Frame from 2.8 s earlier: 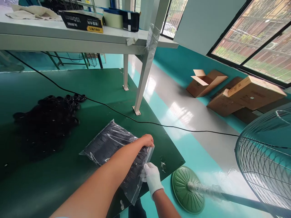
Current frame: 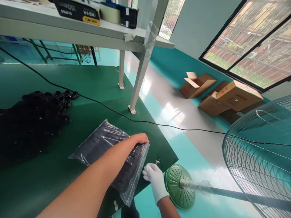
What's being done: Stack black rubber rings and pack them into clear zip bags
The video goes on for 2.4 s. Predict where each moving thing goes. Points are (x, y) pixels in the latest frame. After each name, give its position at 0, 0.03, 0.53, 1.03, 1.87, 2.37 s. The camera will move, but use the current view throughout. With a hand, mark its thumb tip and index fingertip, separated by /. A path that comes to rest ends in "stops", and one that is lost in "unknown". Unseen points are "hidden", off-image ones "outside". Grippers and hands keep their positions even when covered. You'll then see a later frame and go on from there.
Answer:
right hand: (142, 168)/(144, 171) (145, 163)/(147, 166) (145, 142)/(147, 144) (143, 148)/(145, 150) (128, 182)/(132, 184) (132, 173)/(135, 178)

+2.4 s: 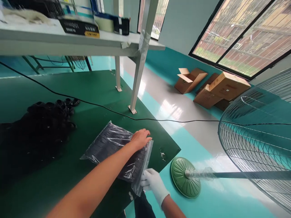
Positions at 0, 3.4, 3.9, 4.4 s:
clear zip bag filled with black rings: (118, 153) (157, 146) hidden hidden
left hand: (149, 140)/(147, 139) (149, 168)/(146, 168) unknown

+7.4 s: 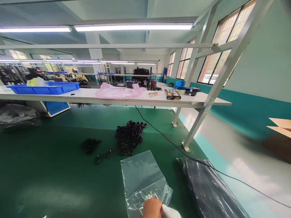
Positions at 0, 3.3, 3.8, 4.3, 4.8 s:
empty clear zip bag: (143, 183) (158, 180) (157, 179) (166, 186) (171, 196)
left hand: (158, 213)/(162, 213) (168, 177)/(168, 178) (169, 165)/(169, 164) (152, 182)/(149, 171) (162, 180)/(163, 167)

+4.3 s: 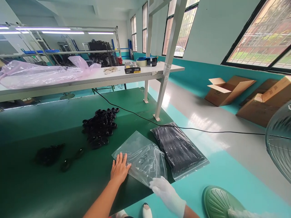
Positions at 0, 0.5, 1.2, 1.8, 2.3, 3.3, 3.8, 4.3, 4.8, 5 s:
empty clear zip bag: (142, 159) (148, 163) (132, 168) (132, 163) (145, 156) (135, 135) stops
pile of black rubber rings: (99, 127) (99, 127) (99, 127) (99, 127) (99, 127) (99, 127) (99, 132) (93, 143) (87, 161) (85, 163)
left hand: (130, 162)/(126, 153) (139, 156)/(138, 145) (116, 157)/(115, 151) (132, 156)/(132, 147) (145, 149)/(142, 141) (76, 122)/(76, 125) (93, 117)/(95, 119) (87, 132)/(89, 133) (73, 159)/(74, 162) (69, 168)/(71, 165)
right hand: (152, 185)/(149, 189) (172, 163)/(168, 159) (151, 164)/(154, 163) (154, 177)/(153, 185) (169, 149)/(171, 149) (114, 121)/(118, 121) unknown

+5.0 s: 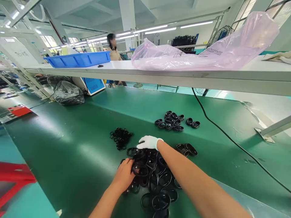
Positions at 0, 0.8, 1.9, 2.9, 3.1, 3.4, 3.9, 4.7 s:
empty clear zip bag: (246, 203) (246, 203) outside outside hidden hidden hidden hidden
pile of black rubber rings: (150, 173) (150, 166) stops
stack of black rubber rings: hidden hidden (162, 207) outside outside stops
stack of black rubber rings: hidden hidden hidden hidden hidden (154, 198) (151, 199) outside
left hand: (137, 168)/(137, 162) (124, 165)/(127, 163) outside/(171, 213) outside/(256, 210) (193, 203)/(192, 197) (147, 202)/(149, 197) outside/(157, 215) outside

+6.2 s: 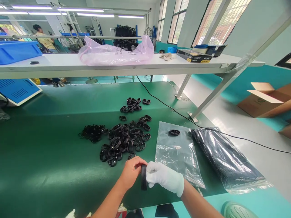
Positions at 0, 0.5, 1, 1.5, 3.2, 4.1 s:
stack of black rubber rings: (144, 177) (145, 176) (144, 174) (143, 165) (180, 158) (150, 160)
stack of black rubber rings: (131, 156) (131, 156) (131, 156) (131, 156) (131, 156) (135, 161)
left hand: (140, 168)/(148, 167) (141, 166)/(148, 166) (144, 164)/(148, 163) (139, 159)/(145, 157) (169, 173)/(167, 177) (136, 168)/(131, 159)
right hand: (147, 182)/(151, 179) (148, 170)/(151, 173) (145, 181)/(143, 170) (145, 172)/(149, 170) (187, 154)/(171, 152) (147, 164)/(149, 157)

